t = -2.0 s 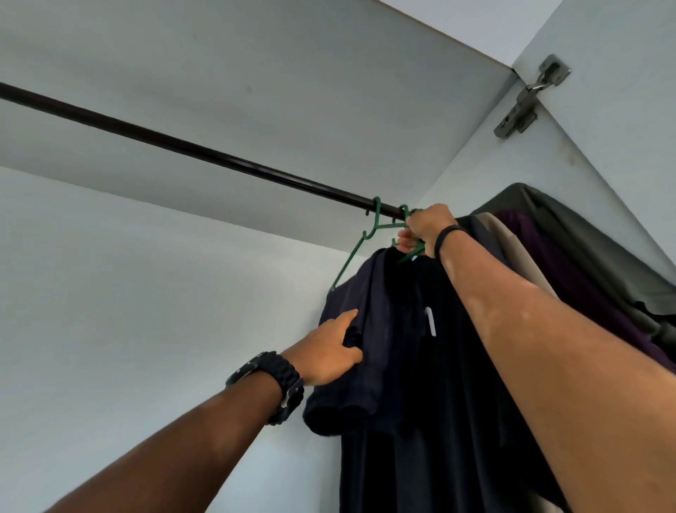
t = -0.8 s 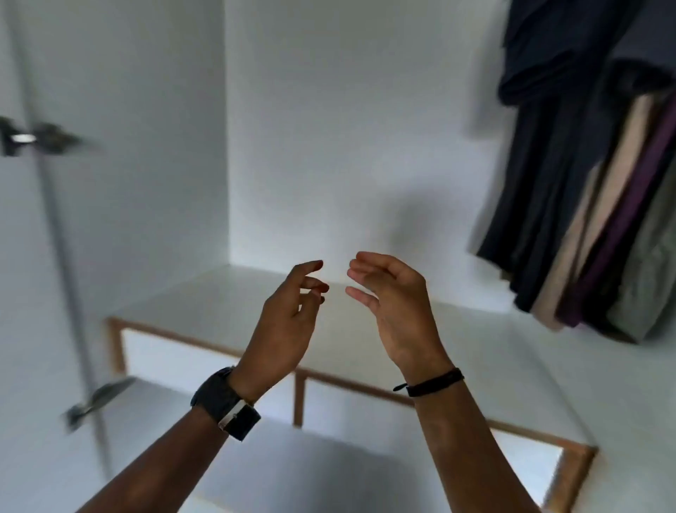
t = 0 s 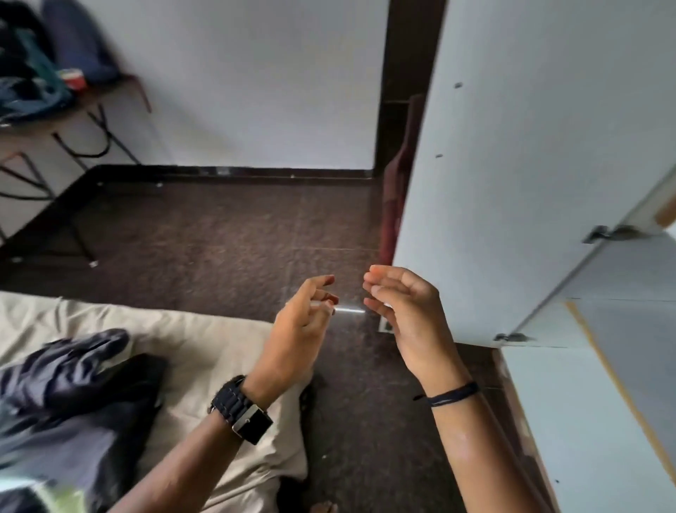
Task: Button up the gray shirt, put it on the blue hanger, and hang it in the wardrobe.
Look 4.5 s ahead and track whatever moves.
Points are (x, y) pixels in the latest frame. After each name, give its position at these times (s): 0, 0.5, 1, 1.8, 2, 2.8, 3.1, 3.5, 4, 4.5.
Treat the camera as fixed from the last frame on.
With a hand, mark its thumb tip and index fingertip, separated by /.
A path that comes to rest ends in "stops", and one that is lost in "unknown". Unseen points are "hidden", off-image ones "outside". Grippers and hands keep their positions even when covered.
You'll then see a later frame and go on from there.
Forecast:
gray button-up shirt: (79, 413) (79, 413) (79, 413) (79, 413) (79, 413) (79, 413) (79, 413) (100, 413) (176, 425) (210, 430)
left hand: (330, 299)/(337, 276) (186, 337)/(194, 314) (152, 384)/(158, 366) (25, 437)/(22, 419) (3, 432)/outside outside (23, 425)/(17, 413) (84, 465)/(88, 462) (94, 370)/(80, 351) (196, 386)/(192, 383)
right hand: (372, 290)/(369, 270) (216, 319)/(207, 307) (173, 379)/(167, 369) (53, 426)/(39, 423) (29, 416)/(18, 410) (88, 418)/(91, 426) (103, 413)/(104, 415) (94, 416)/(106, 390) (192, 399)/(178, 393) (235, 413)/(233, 392)

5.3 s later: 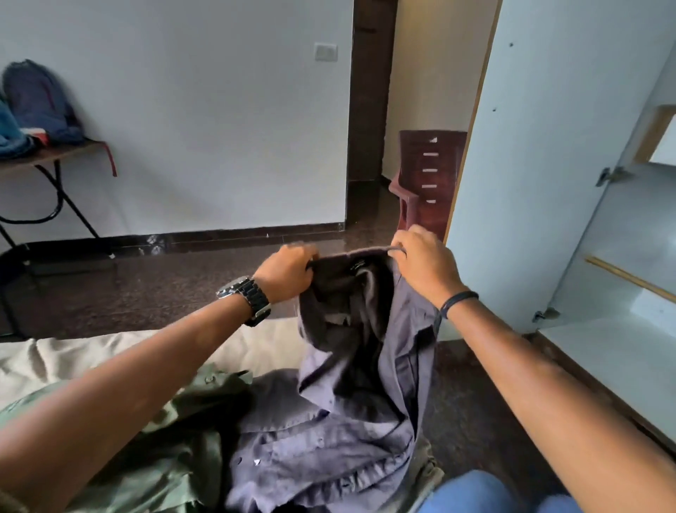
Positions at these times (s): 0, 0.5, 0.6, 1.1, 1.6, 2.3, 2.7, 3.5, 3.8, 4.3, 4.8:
gray button-up shirt: (349, 391) (326, 197) (336, 138) (374, 56) (379, 3) outside outside (297, 455) (303, 420) (299, 429) (305, 442)
left hand: (306, 264)/(313, 261) outside outside outside outside unknown
right hand: (393, 244)/(398, 249) outside/(427, 10) outside outside outside unknown

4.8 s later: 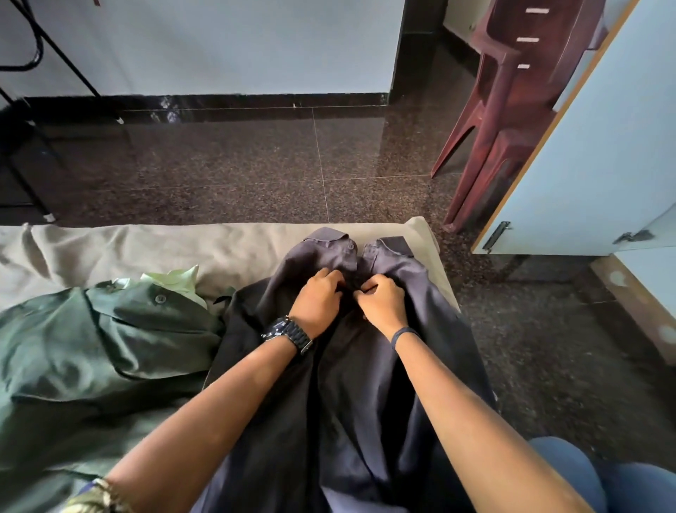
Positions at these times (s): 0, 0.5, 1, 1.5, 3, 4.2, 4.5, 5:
gray button-up shirt: (349, 381) (351, 380) (351, 378) (353, 378) (347, 401) (349, 403) stops
left hand: (335, 292)/(340, 285) (354, 279)/(348, 283) (354, 291)/(357, 290) (352, 290)/(356, 293) (329, 324)/(333, 318) (351, 325)/(351, 324) (355, 327)/(357, 325) (356, 329)/(359, 323)
right hand: (354, 293)/(361, 292) (369, 293)/(368, 284) (362, 294)/(360, 289) (367, 292)/(359, 292) (364, 326)/(362, 324) (372, 331)/(379, 320) (367, 330)/(376, 318) (365, 334)/(370, 319)

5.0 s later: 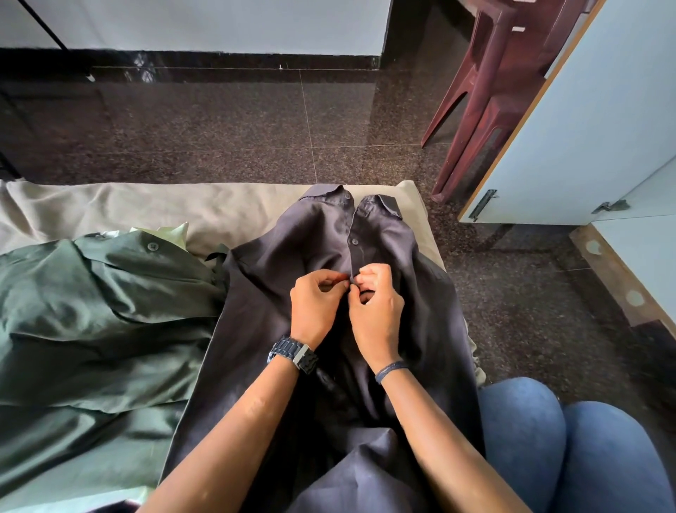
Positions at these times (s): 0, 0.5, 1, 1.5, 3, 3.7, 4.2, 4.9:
gray button-up shirt: (338, 354) (340, 353) (342, 353) (341, 354) (336, 366) (343, 366) (334, 370) (337, 372)
left hand: (346, 283)/(349, 277) (344, 282)/(344, 278) (350, 292)/(353, 276) (336, 286)/(342, 286) (325, 327)/(322, 321) (344, 331)/(340, 326) (332, 328)/(334, 331) (334, 328)/(335, 329)
right hand: (355, 287)/(360, 272) (354, 280)/(365, 270) (356, 280)/(369, 269) (349, 287)/(362, 275) (347, 342)/(350, 336) (359, 336)/(359, 319) (343, 332)/(352, 323) (345, 332)/(357, 316)

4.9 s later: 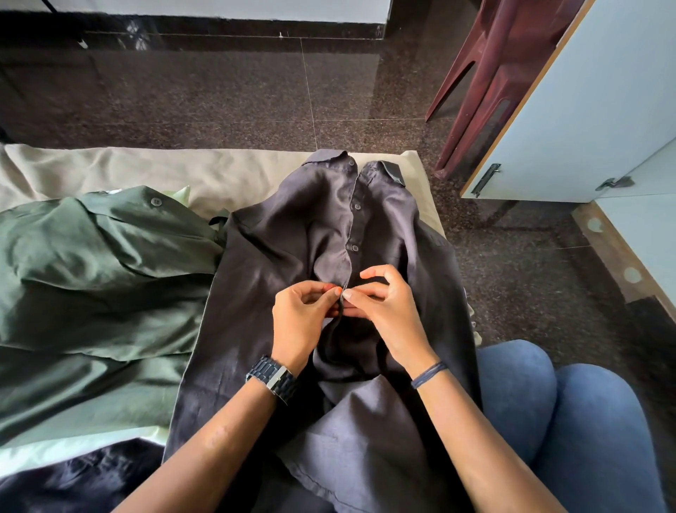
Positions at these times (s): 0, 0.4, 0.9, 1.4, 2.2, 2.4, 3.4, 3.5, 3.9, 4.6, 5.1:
left hand: (336, 289)/(337, 290) (351, 301)/(347, 290) (346, 282)/(354, 280) (331, 318)/(339, 306) (338, 348)/(331, 359) (338, 343)/(336, 344) (356, 336)/(361, 332) (357, 335)/(361, 332) (358, 335)/(360, 331) (359, 337)/(361, 331) (361, 333)/(367, 336)
right hand: (347, 292)/(358, 278) (345, 291)/(358, 274) (360, 280)/(368, 267) (355, 335)/(352, 331) (333, 349)/(342, 353) (363, 332)/(363, 340) (372, 338)/(379, 325) (366, 338)/(375, 325) (371, 336)/(377, 326) (364, 340)/(379, 327) (370, 340)/(389, 325)

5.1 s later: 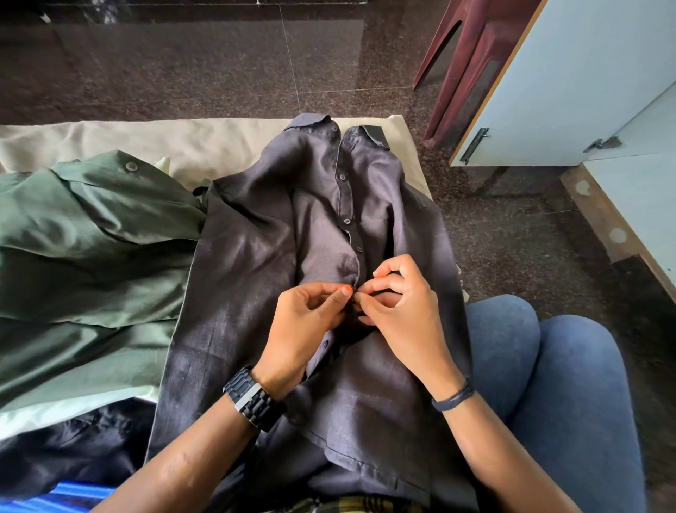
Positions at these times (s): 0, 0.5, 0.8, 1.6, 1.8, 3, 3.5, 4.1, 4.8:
gray button-up shirt: (330, 278) (329, 276) (330, 277) (334, 301) (333, 309) (335, 322) (335, 326) stops
left hand: (348, 290)/(354, 293) (353, 292)/(358, 281) (349, 289)/(353, 288) (345, 345)/(346, 344) (359, 366)/(352, 355) (367, 355)/(369, 346) (375, 357)/(367, 352) (372, 358)/(363, 359) (374, 356)/(352, 347)
right hand: (357, 296)/(375, 280) (360, 294)/(380, 282) (364, 291)/(387, 280) (382, 333)/(385, 344) (391, 348)/(388, 326) (380, 374)/(396, 357) (384, 370)/(404, 353) (388, 367)/(409, 344) (375, 363)/(397, 344)

